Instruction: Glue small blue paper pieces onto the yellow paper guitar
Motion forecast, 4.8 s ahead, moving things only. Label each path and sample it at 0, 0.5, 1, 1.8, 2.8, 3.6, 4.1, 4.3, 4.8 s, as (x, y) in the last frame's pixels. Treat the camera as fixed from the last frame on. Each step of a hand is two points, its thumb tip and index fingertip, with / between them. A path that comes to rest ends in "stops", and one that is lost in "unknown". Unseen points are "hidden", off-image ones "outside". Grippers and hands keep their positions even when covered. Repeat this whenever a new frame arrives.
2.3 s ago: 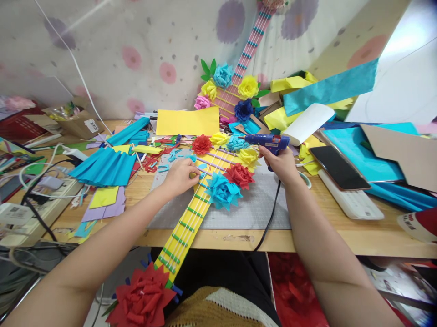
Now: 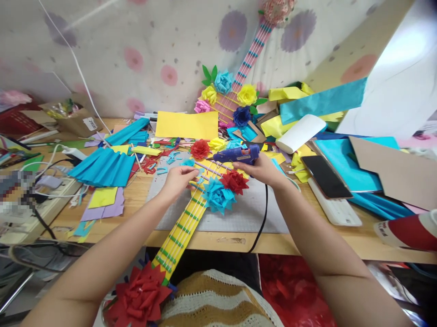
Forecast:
blue hot glue gun: (239, 155) (227, 160) (225, 162) (225, 160) (223, 159) stops
left hand: (204, 171)/(198, 172) (196, 165)/(194, 167) (195, 165)/(193, 167) stops
right hand: (232, 165)/(232, 162) (222, 169)/(222, 166) (220, 170)/(220, 166) (219, 169)/(220, 166) (218, 168)/(218, 165) (217, 166)/(216, 163) stops

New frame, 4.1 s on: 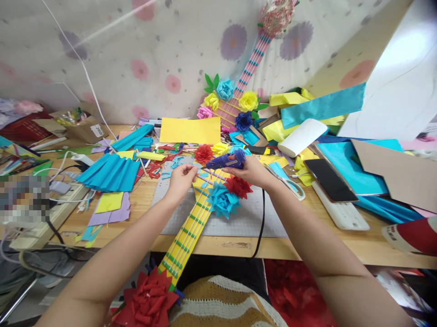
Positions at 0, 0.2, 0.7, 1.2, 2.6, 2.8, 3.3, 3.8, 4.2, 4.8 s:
blue hot glue gun: (229, 161) (229, 161) (228, 160) (228, 160) (228, 158) (241, 155) (271, 152) (283, 154) stops
small blue paper piece: (200, 170) (200, 170) (200, 170) (200, 170) (186, 165) (179, 162) (174, 162) (182, 159) (184, 161) hidden
left hand: (201, 166)/(197, 171) (200, 166)/(196, 171) (202, 167)/(197, 172) (199, 167)/(196, 172) (191, 164)/(186, 168) (181, 163)/(176, 166) (178, 163)/(174, 166) (186, 163)/(184, 166) (189, 166)/(186, 167) (190, 150)/(188, 167)
right hand: (223, 169)/(223, 166) (222, 169)/(223, 166) (221, 169)/(222, 165) (222, 169)/(223, 164) (222, 167)/(224, 164) (234, 163)/(240, 164) (259, 158)/(268, 166) (270, 158)/(276, 166) stops

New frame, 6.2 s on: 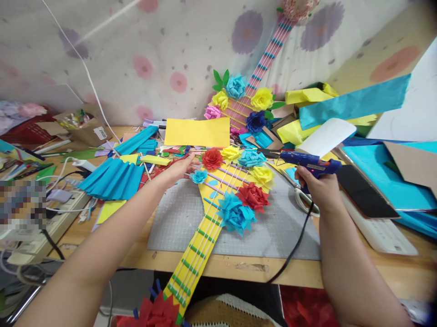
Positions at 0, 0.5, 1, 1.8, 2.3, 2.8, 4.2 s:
blue hot glue gun: (310, 163) (304, 166) (298, 168) (297, 168) (297, 164) (239, 156) (218, 163)
small blue paper strip: (213, 183) (213, 183) (213, 183) (212, 191) (207, 189) (223, 182) (193, 172)
left hand: (197, 150)/(202, 166) (199, 167)/(198, 165) (209, 198)/(210, 196) (209, 192)/(210, 194) (210, 184)/(205, 186) (227, 184)/(222, 187) (202, 178)/(189, 171)
right hand: (295, 167)/(300, 176) (290, 170)/(295, 179) (286, 172)/(290, 180) (284, 174)/(289, 181) (286, 171)/(287, 178) (225, 181)/(230, 167) (213, 179)/(216, 164)

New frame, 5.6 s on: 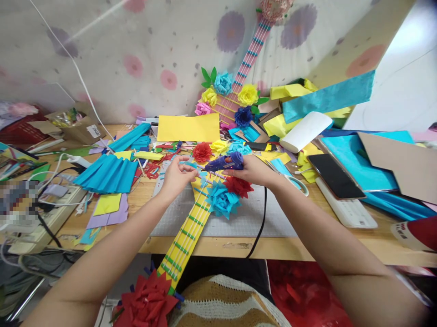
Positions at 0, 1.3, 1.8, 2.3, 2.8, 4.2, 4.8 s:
blue hot glue gun: (227, 163) (254, 150) (281, 152) stops
small blue paper strip: (190, 165) (174, 159) (174, 164) hidden hidden hidden hidden
left hand: (200, 171)/(189, 160) (179, 166)/(167, 156) (184, 178)/(172, 169) (185, 178)/(176, 173) (186, 176)/(179, 171) (183, 171)/(182, 170) (187, 175)/(181, 170)
right hand: (223, 173)/(220, 167) (246, 158)/(253, 166) (271, 156)/(272, 165) (269, 158)/(271, 166) (268, 159)/(271, 168) stops

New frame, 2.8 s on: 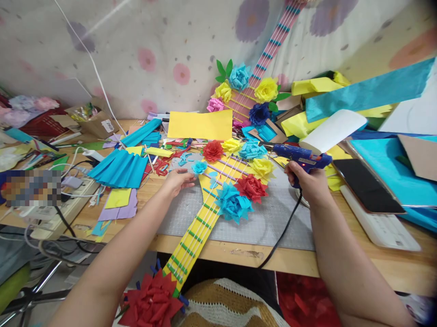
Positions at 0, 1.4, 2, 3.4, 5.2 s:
left hand: (195, 174)/(188, 169) (192, 169)/(191, 168) (196, 174)/(190, 168) (186, 169)/(190, 168) (221, 172)/(213, 167)

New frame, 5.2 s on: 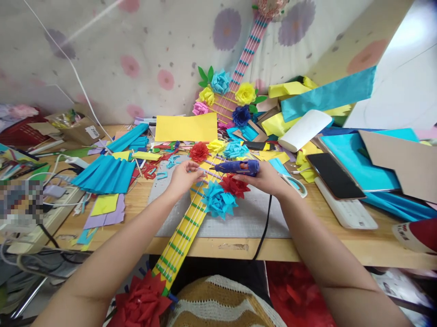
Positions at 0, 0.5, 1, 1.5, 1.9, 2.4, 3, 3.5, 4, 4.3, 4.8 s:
blue hot glue gun: hidden (232, 170) (231, 170) (231, 168) (233, 167) (230, 170) (242, 165) (259, 158) (264, 154) stops
small blue paper piece: (204, 173) (203, 172) (203, 172) (203, 171) (204, 171) (203, 171) (202, 171) (201, 172) (182, 177) hidden hidden
left hand: (206, 172)/(198, 167) (205, 172)/(196, 166) (205, 172)/(196, 166) (206, 172)/(196, 166) (204, 172)/(196, 166) (206, 170)/(195, 164) (206, 171)/(196, 168) (205, 174)/(200, 170) (181, 178)/(183, 177) (188, 183)/(185, 175) (191, 173)/(187, 152)

